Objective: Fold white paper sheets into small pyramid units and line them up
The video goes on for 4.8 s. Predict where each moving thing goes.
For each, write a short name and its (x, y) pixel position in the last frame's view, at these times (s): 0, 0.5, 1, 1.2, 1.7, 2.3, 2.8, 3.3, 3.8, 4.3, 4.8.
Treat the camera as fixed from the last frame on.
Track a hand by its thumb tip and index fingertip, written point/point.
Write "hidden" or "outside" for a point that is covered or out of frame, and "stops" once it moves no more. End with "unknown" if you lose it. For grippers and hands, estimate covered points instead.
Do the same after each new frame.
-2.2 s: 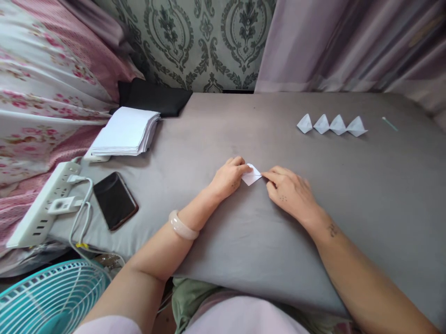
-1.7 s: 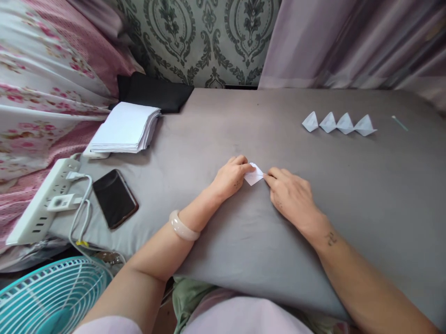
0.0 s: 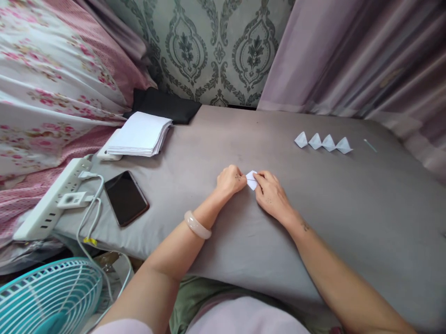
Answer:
folded white paper: (252, 180) (251, 177) (250, 180) (251, 180) (257, 181) (256, 177) (254, 179) (252, 180) (256, 186) (262, 177) (262, 172)
left hand: (243, 178)/(243, 180) (243, 177)/(241, 180) (243, 175)/(240, 178) (243, 176)/(240, 178) (246, 182)/(252, 184) (250, 188)/(252, 186) (247, 183)/(249, 187) (241, 177)/(247, 176) (251, 183)/(249, 182) (261, 172)/(253, 167) (255, 174)/(255, 175)
right hand: (259, 184)/(250, 176) (252, 185)/(248, 177) (258, 184)/(248, 178) (258, 185)/(248, 178) (276, 176)/(270, 169) (264, 190)/(253, 178) (264, 186)/(253, 179) (262, 182)/(252, 176) (260, 184)/(258, 179) (263, 182)/(259, 178) (262, 177)/(263, 171)

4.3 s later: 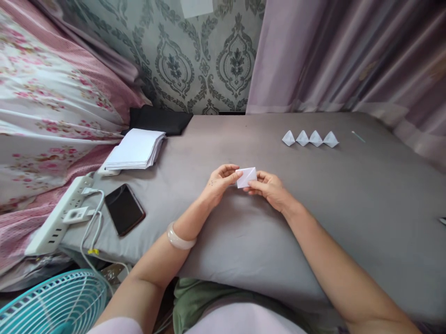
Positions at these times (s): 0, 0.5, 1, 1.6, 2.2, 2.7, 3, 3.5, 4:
left hand: (243, 173)/(238, 169) (241, 176)/(242, 176) (243, 180)/(243, 181) (236, 180)/(236, 181) (236, 179)/(234, 181) (236, 179)/(234, 182) (235, 178)/(236, 176) (238, 182)/(249, 182) (237, 182)/(250, 181)
right hand: (247, 182)/(245, 179) (248, 178)/(249, 172) (252, 178)/(248, 179) (251, 178)/(252, 182) (251, 177)/(254, 181) (250, 176)/(253, 181) (250, 177)/(253, 181) (266, 173)/(260, 170) (262, 185)/(250, 183)

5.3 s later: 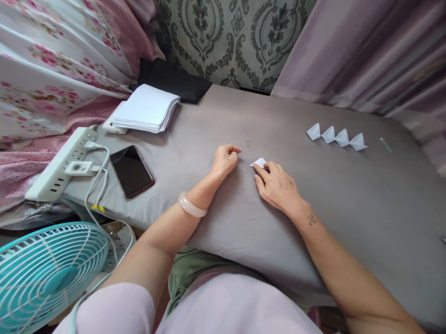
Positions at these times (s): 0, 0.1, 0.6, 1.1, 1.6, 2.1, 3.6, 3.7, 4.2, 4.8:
folded white paper: (260, 163) (260, 163) (260, 163) (260, 164) (261, 163) (267, 161) (271, 157) (272, 156) (277, 170) (272, 169)
left hand: (233, 155)/(241, 153) (233, 155)/(241, 153) (234, 157)/(243, 155) (235, 157)/(243, 155) (251, 161)/(254, 160) (265, 166)/(261, 165) (270, 161)/(264, 161) (271, 162)/(265, 162) (278, 166)/(268, 174) (276, 171)/(268, 167)
right hand: (257, 177)/(254, 166) (255, 176)/(252, 166) (257, 176)/(253, 165) (259, 175)/(254, 164) (263, 170)/(257, 167) (271, 164)/(270, 160) (272, 161)/(271, 160) (275, 160)/(269, 160) (283, 170)/(275, 175) (275, 169)/(273, 169)

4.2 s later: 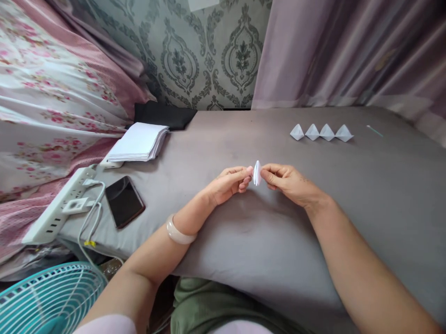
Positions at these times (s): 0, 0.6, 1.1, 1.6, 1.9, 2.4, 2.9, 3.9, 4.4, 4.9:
folded white paper: (256, 173) (253, 174) (254, 162) (252, 165) (254, 175) (254, 177) (254, 176) (249, 180) stops
left hand: (255, 169)/(250, 180) (255, 174)/(249, 173) (254, 170)/(247, 167) (254, 170)/(248, 157) (255, 174)/(250, 161) (253, 171)/(250, 168) (255, 173)/(252, 173) (244, 185)/(249, 179) (248, 184)/(248, 185) (249, 184)/(248, 187)
right hand: (261, 172)/(257, 180) (255, 173)/(256, 175) (256, 170)/(262, 169) (255, 169)/(255, 166) (255, 170)/(252, 166) (257, 162)/(252, 174) (256, 169)/(251, 170) (251, 173)/(249, 176) (261, 186)/(251, 183) (256, 187)/(253, 187)

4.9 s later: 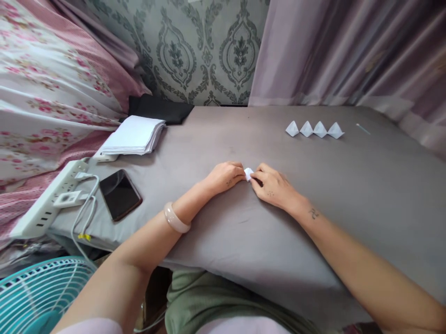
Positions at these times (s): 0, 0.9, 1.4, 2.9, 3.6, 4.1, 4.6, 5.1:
folded white paper: (248, 173) (248, 173) (248, 173) (249, 174) (249, 175) (246, 174) (249, 169) (252, 165)
left hand: (247, 176)/(245, 180) (245, 173)/(245, 176) (244, 172)/(244, 176) (245, 171)/(240, 170) (246, 173)/(244, 173) (249, 174)/(246, 170) (251, 165)/(249, 164) (253, 167)/(252, 163)
right hand: (253, 179)/(250, 180) (252, 173)/(250, 177) (253, 172)/(252, 176) (250, 175)/(265, 173) (248, 174)/(259, 177) (248, 173)/(251, 174) (253, 163)/(253, 177) (256, 160)/(254, 173)

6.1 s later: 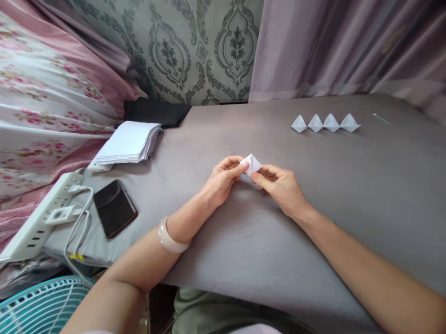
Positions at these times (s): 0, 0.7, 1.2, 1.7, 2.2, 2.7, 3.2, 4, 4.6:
folded white paper: (250, 165) (256, 170) (256, 176) (255, 174) (255, 175) (255, 175) (255, 173) (264, 175) (265, 180)
left hand: (250, 164)/(246, 164) (253, 174)/(253, 172) (252, 178)/(252, 181) (252, 176)/(252, 179) (253, 175)/(247, 178) (249, 177)/(244, 177) (252, 176)/(251, 174) (258, 179)/(256, 177) (263, 183)/(250, 197)
right hand: (251, 172)/(251, 174) (260, 172)/(261, 178) (260, 182)/(256, 181) (260, 174)/(258, 180) (254, 178)/(263, 180) (255, 180)/(267, 179) (257, 174)/(262, 177) (263, 177)/(265, 184) (267, 186)/(266, 196)

